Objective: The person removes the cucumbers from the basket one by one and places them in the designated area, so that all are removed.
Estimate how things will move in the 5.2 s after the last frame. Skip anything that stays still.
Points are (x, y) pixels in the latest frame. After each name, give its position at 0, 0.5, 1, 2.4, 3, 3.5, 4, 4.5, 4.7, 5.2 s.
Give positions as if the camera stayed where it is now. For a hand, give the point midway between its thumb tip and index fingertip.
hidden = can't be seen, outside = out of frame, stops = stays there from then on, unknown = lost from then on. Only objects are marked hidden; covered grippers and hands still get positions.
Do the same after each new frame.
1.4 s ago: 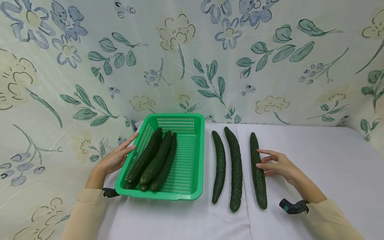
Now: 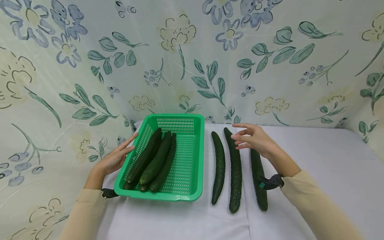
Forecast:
thick cucumber with a pale tip: (157, 160) (157, 160) (157, 160) (156, 162) (156, 161) (158, 160) (159, 156) (163, 148) (166, 146) (176, 144)
right hand: (236, 131) (209, 124) (184, 128) (162, 141) (162, 143) (163, 143) (163, 139) (167, 129) (170, 126) (178, 124)

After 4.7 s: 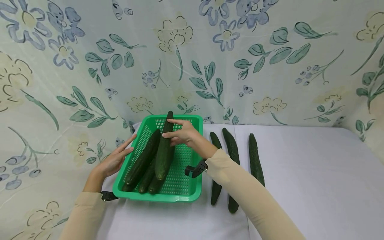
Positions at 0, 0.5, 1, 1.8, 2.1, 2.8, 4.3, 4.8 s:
thick cucumber with a pale tip: (164, 147) (174, 145) (187, 145) (214, 146) (221, 148) (239, 156) (271, 164) (273, 167)
right hand: (168, 127) (177, 124) (189, 122) (215, 124) (222, 126) (238, 134) (271, 143) (273, 147)

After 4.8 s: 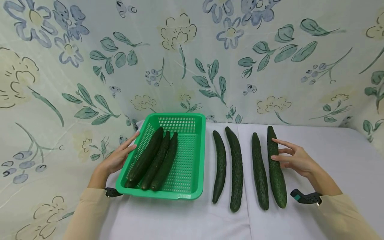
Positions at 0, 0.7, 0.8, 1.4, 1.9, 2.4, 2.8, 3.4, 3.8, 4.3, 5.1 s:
right hand: (276, 147) (277, 149) (276, 149) (274, 151) (279, 148) (279, 140) (265, 131) (230, 122) (217, 119) (198, 123) (177, 134)

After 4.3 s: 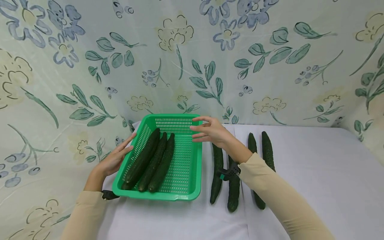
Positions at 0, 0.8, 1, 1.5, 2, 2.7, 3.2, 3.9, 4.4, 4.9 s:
long dark green cucumber: (165, 164) (165, 164) (165, 164) (165, 164) (165, 164) (164, 164) (164, 164) (163, 163) (164, 159) (170, 153)
right hand: (196, 124) (175, 135) (172, 138) (168, 146) (168, 148) (166, 152) (167, 152) (167, 149) (169, 142) (173, 135)

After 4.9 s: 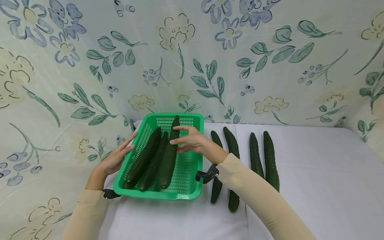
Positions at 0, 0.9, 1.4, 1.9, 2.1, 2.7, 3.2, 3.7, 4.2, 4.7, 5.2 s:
long dark green cucumber: (171, 153) (195, 148) (211, 151) (229, 154) (235, 155) (248, 158) (260, 158) (272, 158) (285, 161) (291, 165) (296, 168)
right hand: (174, 135) (199, 128) (214, 130) (230, 133) (235, 134) (248, 137) (260, 137) (273, 139) (287, 141) (292, 146) (295, 148)

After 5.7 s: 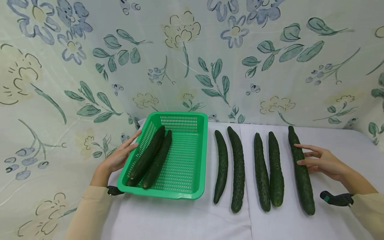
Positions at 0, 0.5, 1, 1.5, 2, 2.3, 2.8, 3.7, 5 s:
right hand: (300, 151) (296, 153) (296, 153) (301, 152) (297, 144) (285, 138) (255, 127) (206, 118) (168, 139)

